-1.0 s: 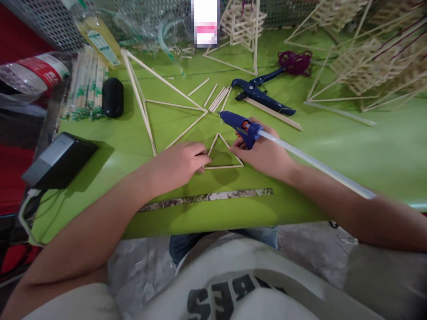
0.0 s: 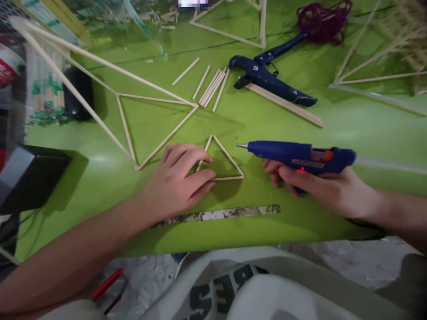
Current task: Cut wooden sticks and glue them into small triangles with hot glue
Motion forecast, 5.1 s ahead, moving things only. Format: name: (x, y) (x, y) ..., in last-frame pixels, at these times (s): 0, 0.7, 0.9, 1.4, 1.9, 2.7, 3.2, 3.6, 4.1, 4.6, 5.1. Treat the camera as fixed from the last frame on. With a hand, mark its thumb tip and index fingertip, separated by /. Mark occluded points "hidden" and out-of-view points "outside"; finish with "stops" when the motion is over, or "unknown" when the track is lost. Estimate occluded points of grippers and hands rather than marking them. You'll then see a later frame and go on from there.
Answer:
blue hot glue gun: (304, 158) (302, 161) (301, 160) (301, 162) (303, 162) (306, 162) (320, 181) (317, 177) (315, 178) (314, 181) (313, 183)
left hand: (211, 181)/(212, 178) (209, 179)/(210, 180) (209, 180)/(209, 179) (207, 181)/(210, 181) (207, 182)/(214, 174) (207, 181)/(209, 163) (208, 182)/(210, 170) (209, 182)/(211, 174) stops
right hand: (278, 170)/(270, 171) (273, 179)/(266, 175) (273, 179)/(267, 176) (273, 180)/(268, 173) (272, 179)/(268, 174) (284, 181)/(274, 179) (294, 205)/(301, 199) (293, 205)/(310, 197) (291, 203)/(303, 195) (289, 206)/(302, 198) (288, 205)/(300, 197)

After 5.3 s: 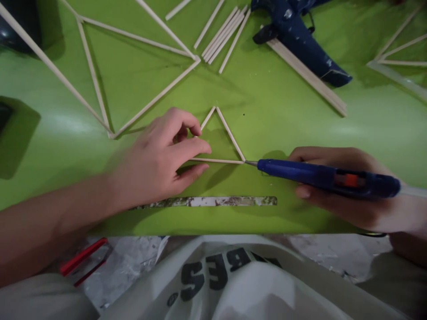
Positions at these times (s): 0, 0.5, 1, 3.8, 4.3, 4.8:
left hand: (202, 163)/(206, 156) (202, 164)/(204, 153) (203, 166)/(204, 157) (204, 169)/(210, 138) (201, 145)/(203, 127) (201, 147)/(204, 125)
right hand: (294, 203)/(301, 192) (295, 199)/(301, 190) (294, 197)/(311, 194) unknown

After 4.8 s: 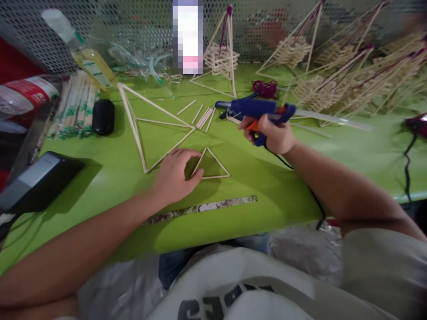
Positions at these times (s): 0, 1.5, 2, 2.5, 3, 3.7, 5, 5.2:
blue hot glue gun: (260, 111) (243, 140) stops
left hand: (203, 169)/(203, 158) (204, 174)/(205, 158) (205, 173)/(207, 159) (205, 173)/(207, 161) (205, 176)/(206, 160) stops
right hand: (263, 113)/(245, 126) (235, 152)/(236, 151) (231, 149)/(239, 157) stops

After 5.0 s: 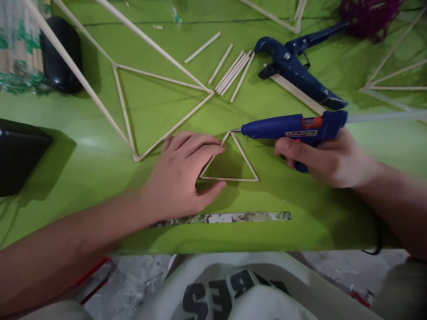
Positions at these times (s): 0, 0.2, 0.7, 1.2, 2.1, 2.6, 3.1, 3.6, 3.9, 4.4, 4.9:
blue hot glue gun: (298, 128) (298, 128) (297, 132) (299, 132) (299, 133) (299, 132) (301, 129) (302, 128) (310, 125) (319, 118) (309, 119)
right hand: (273, 144)/(280, 154) (270, 144)/(286, 159) (271, 148)/(289, 160) (270, 147)/(285, 158) (267, 147)/(288, 159) (267, 147)/(289, 161) (274, 145)/(280, 149) (276, 142)/(280, 148) (285, 138)/(280, 146) (323, 106)/(275, 138) (303, 112)/(269, 147)

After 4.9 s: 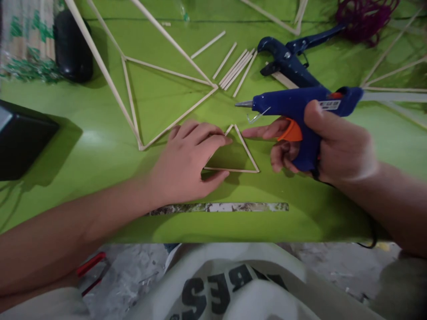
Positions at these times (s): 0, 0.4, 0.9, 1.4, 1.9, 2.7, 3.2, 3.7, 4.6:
blue hot glue gun: (308, 105) (306, 106) (314, 107) (319, 117) (321, 115) hidden hidden (275, 185) (308, 205)
left hand: (223, 170)/(230, 145) (223, 169)/(230, 145) (220, 172)/(220, 146) (219, 178)/(208, 159) (218, 179)/(207, 161) (172, 161)/(173, 166) unknown
right hand: (303, 97)/(271, 135) (301, 101)/(269, 136) (307, 100)/(268, 136) (315, 114)/(274, 145) (318, 112)/(277, 143) unknown

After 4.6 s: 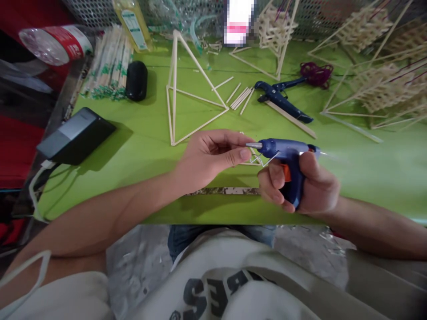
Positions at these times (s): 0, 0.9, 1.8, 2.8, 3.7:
blue hot glue gun: (291, 155) (295, 153) (313, 137) (324, 130) (281, 152)
left hand: (261, 155)/(252, 145) (252, 148)/(240, 159) (207, 118)/(199, 131) (209, 105)/(204, 126) (191, 144)/(196, 141)
right hand: (303, 152)/(280, 187) (306, 151)/(282, 186) (340, 136)/(301, 173) (356, 131)/(311, 168) (280, 154)/(263, 175)

